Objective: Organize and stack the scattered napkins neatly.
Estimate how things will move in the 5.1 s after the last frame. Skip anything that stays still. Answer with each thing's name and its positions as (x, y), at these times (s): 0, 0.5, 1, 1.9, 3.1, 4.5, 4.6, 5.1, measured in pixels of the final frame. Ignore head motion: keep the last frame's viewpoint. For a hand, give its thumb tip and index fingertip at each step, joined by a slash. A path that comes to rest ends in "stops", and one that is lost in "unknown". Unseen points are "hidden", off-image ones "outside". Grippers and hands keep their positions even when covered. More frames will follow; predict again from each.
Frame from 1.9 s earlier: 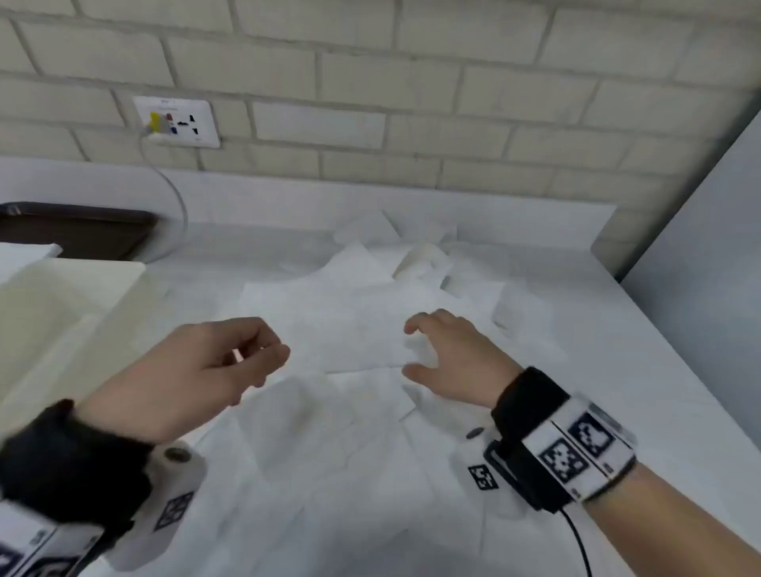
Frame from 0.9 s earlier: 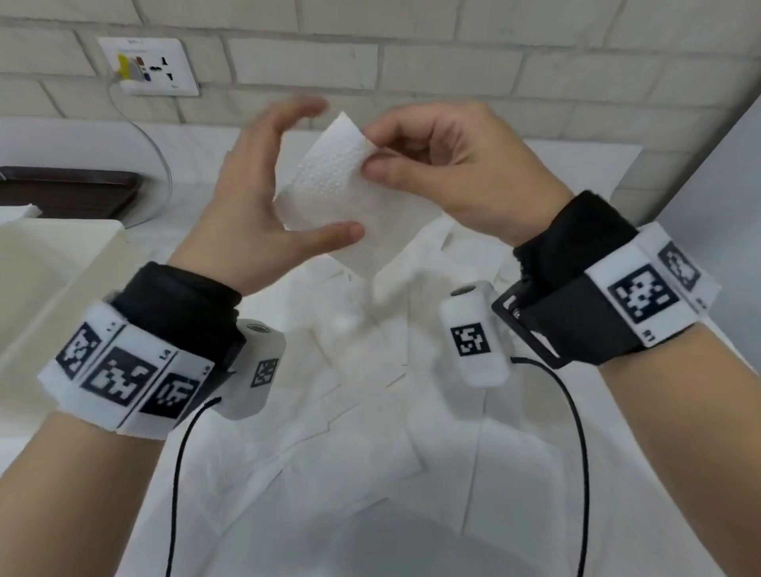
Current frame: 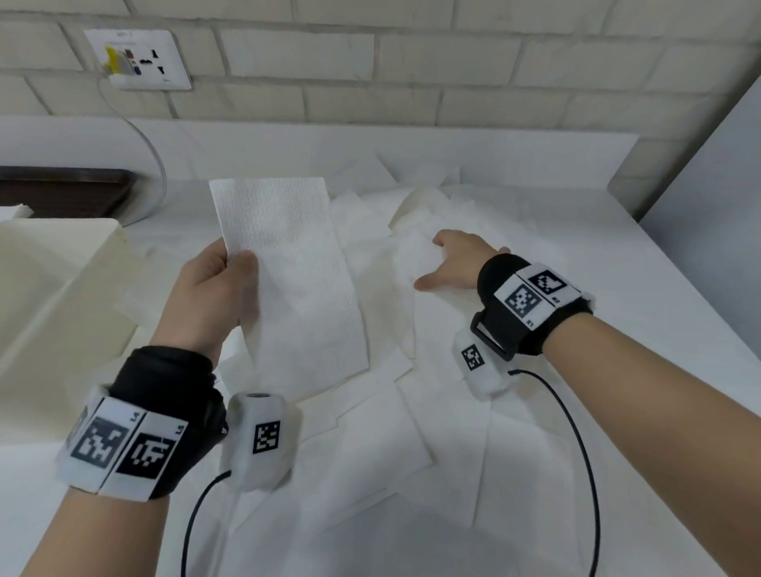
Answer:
stack of white napkins: (293, 283) (276, 267) (303, 235) (351, 294) (332, 331) (323, 297) (318, 283) (310, 209)
white paper napkin: (440, 297) (418, 178) (394, 249) hidden hidden hidden hidden hidden
white paper napkin: hidden hidden hidden (480, 319) (395, 318) hidden hidden hidden
white paper napkin: hidden hidden hidden hidden hidden (453, 327) (457, 290) (413, 183)
left hand: (248, 252)/(275, 255) (240, 236)/(267, 240) (321, 189)/(362, 222) (318, 253)/(333, 233) (360, 226)/(401, 212) (296, 261)/(304, 242) (288, 255)/(296, 240) (319, 220)/(337, 203)
right hand: (415, 279)/(434, 248) (452, 97)/(443, 94) (364, 108)/(378, 113) (471, 313)/(489, 289) (393, 187)/(401, 191) (489, 271)/(501, 271) (497, 216)/(509, 213) (485, 69)/(472, 54)

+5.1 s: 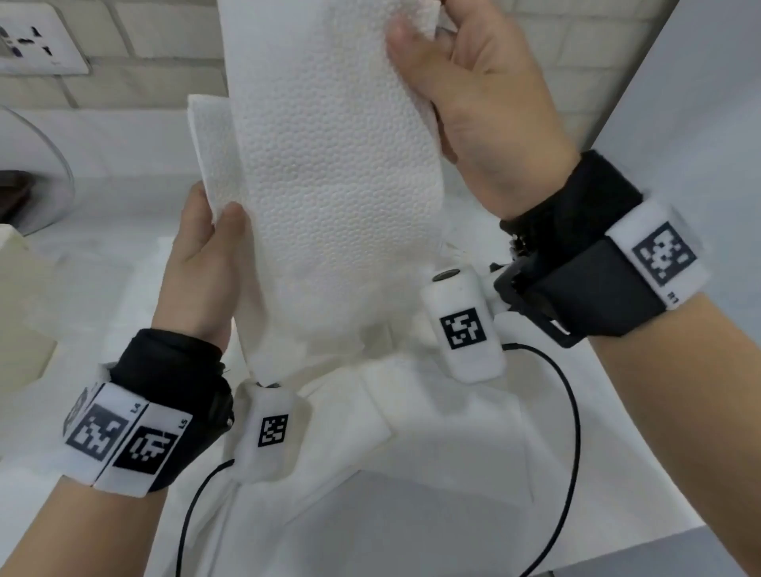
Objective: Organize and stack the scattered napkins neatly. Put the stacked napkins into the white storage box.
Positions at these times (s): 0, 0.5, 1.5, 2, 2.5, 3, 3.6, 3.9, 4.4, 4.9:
stack of white napkins: (232, 190) (384, 300) (538, 262) (522, 266) (510, 332) (511, 328) (440, 300) (323, 314) outside outside
left hand: (246, 204)/(262, 183) (377, 235)/(369, 214) (494, 286)/(488, 245) (506, 264)/(499, 183) (479, 329)/(487, 303) (481, 312)/(476, 295) (431, 288)/(417, 238) (306, 304)/(307, 245) outside outside
right hand: (390, 32)/(375, 16) (392, 183)/(406, 184) (549, 299)/(567, 280) (570, 269)/(557, 243) (562, 332)/(544, 307) (562, 324)/(543, 302) (472, 210)/(484, 142) (353, 190)/(325, 181) (59, 131)/(32, 117) outside

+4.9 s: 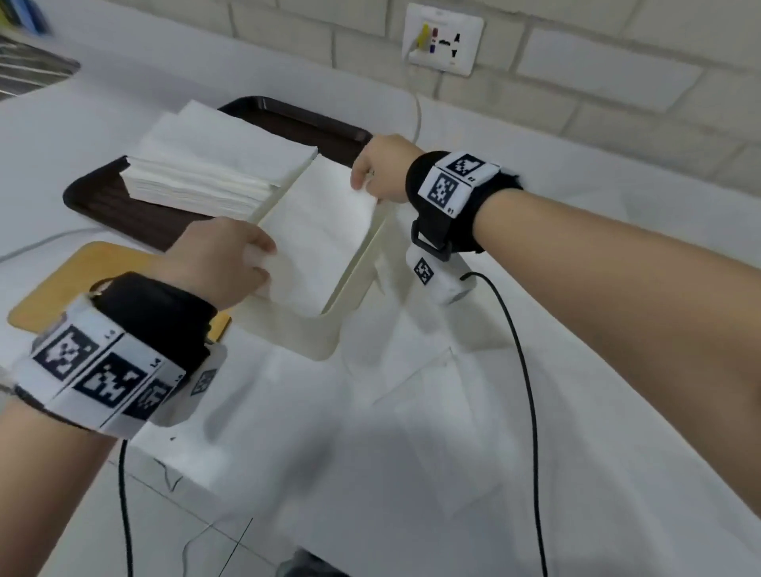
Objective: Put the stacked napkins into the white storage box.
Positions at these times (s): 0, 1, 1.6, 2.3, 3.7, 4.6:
stack of white napkins: (315, 232) (325, 277) stops
stack of white napkins: hidden (395, 383) (445, 304) (425, 305) (463, 374) (429, 305)
white paper napkin: hidden hidden hidden (499, 450) (584, 258) hidden
left hand: (262, 264)/(273, 241) (380, 353)/(380, 347) (447, 282)/(434, 286) (398, 321)/(426, 316) (478, 282)/(522, 291) (435, 299)/(429, 263)
right hand: (368, 175)/(350, 179) (395, 372)/(380, 355) (451, 326)/(447, 292) (509, 469)/(457, 444) (700, 183)/(729, 203) (532, 454)/(493, 370)

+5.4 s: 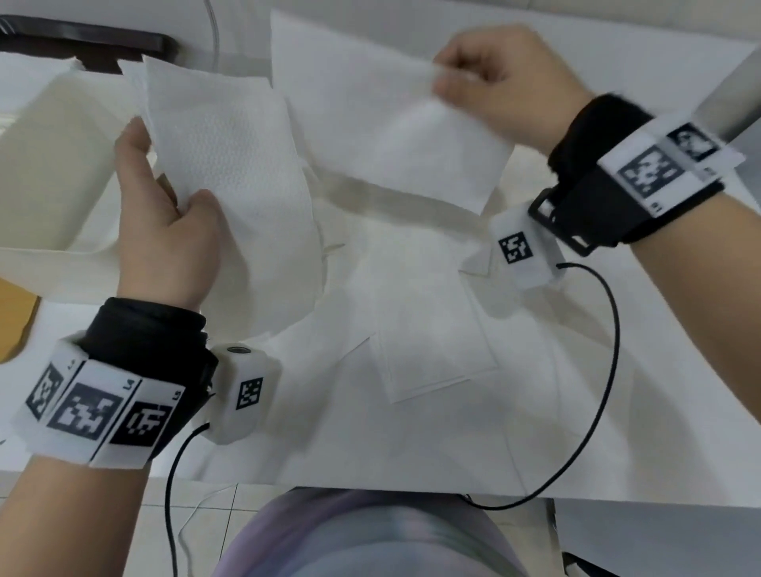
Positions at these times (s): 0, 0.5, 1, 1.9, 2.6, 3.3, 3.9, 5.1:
stack of white napkins: (238, 196) (298, 280) (288, 240) (326, 204) (521, 215) (704, 246) (717, 239) (596, 298)
white paper napkin: (386, 119) (332, 175) hidden hidden hidden hidden hidden hidden
white paper napkin: hidden hidden (425, 296) (457, 124) hidden hidden hidden hidden
left hand: (201, 203)/(164, 109) (229, 129)/(297, 144) (234, 182)/(257, 192) (287, 165)/(301, 140) (509, 238)/(479, 161) (635, 244)/(655, 198) (635, 244)/(656, 191) (541, 275)/(549, 249)
right hand: (432, 78)/(425, 92) (384, 143)/(396, 144) (410, 292)/(445, 249) (494, 29)/(475, 33) (517, 227)/(538, 193) (683, 268)/(710, 252) (684, 262)/(709, 244) (644, 293)/(621, 273)

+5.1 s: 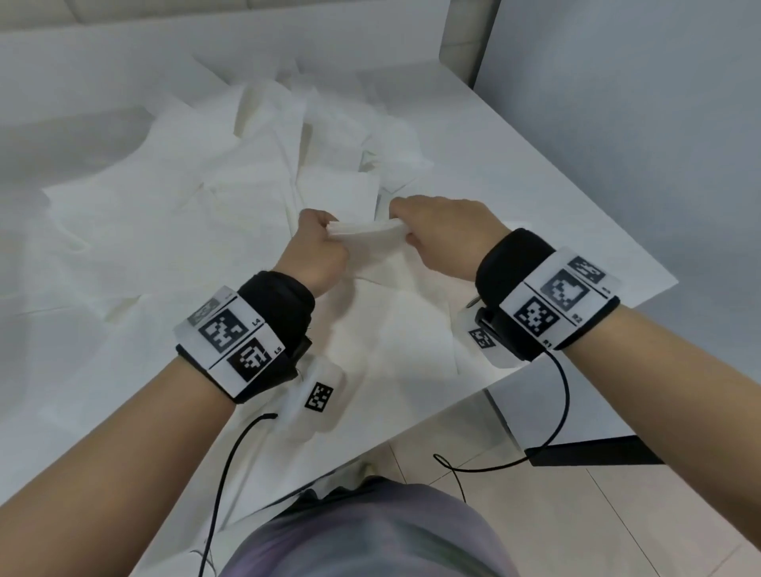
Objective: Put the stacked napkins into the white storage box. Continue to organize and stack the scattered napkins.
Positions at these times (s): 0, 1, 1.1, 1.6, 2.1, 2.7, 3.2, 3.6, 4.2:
stack of white napkins: (369, 246) (291, 206) (272, 216) (124, 182) outside outside outside stops
stack of white napkins: hidden hidden hidden hidden hidden hidden hidden (92, 375) outside
left hand: (339, 244)/(334, 219) (278, 187)/(267, 153) (261, 194)/(245, 151) (77, 238)/(109, 201) outside outside outside outside outside
right hand: (412, 225)/(393, 216) (306, 81)/(275, 53) (288, 94)/(257, 77) (110, 34)/outside outside outside outside (117, 363)/(95, 360) outside

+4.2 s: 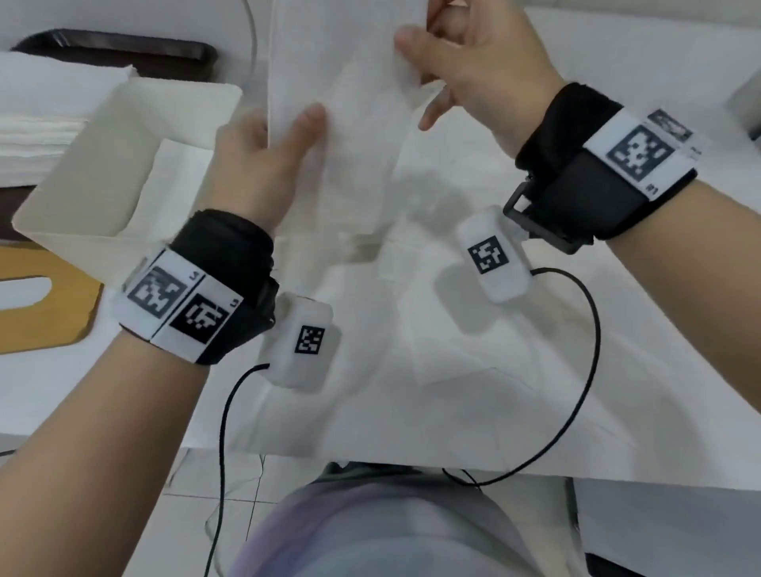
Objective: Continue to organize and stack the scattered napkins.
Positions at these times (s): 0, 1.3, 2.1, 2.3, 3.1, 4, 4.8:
stack of white napkins: (339, 119) (337, 232) (478, 152) (428, 146) (430, 205) (291, 210) (300, 199)
white paper napkin: hidden (542, 236) (544, 222) (553, 167) hidden hidden hidden
white paper napkin: hidden hidden hidden hidden hidden (432, 303) (443, 220)
left hand: (327, 100)/(331, 126) (319, 222)/(321, 192) (431, 123)/(429, 191) (387, 124)/(397, 171) (427, 161)/(390, 128) (271, 199)/(289, 157) (291, 188)/(309, 146)
right hand: (398, 35)/(403, 29) (565, 178)/(551, 184) (573, 75)/(602, 121) (609, 44)/(624, 92) (491, 103)/(489, 124) (453, 319)/(394, 325) (460, 229)/(470, 235)

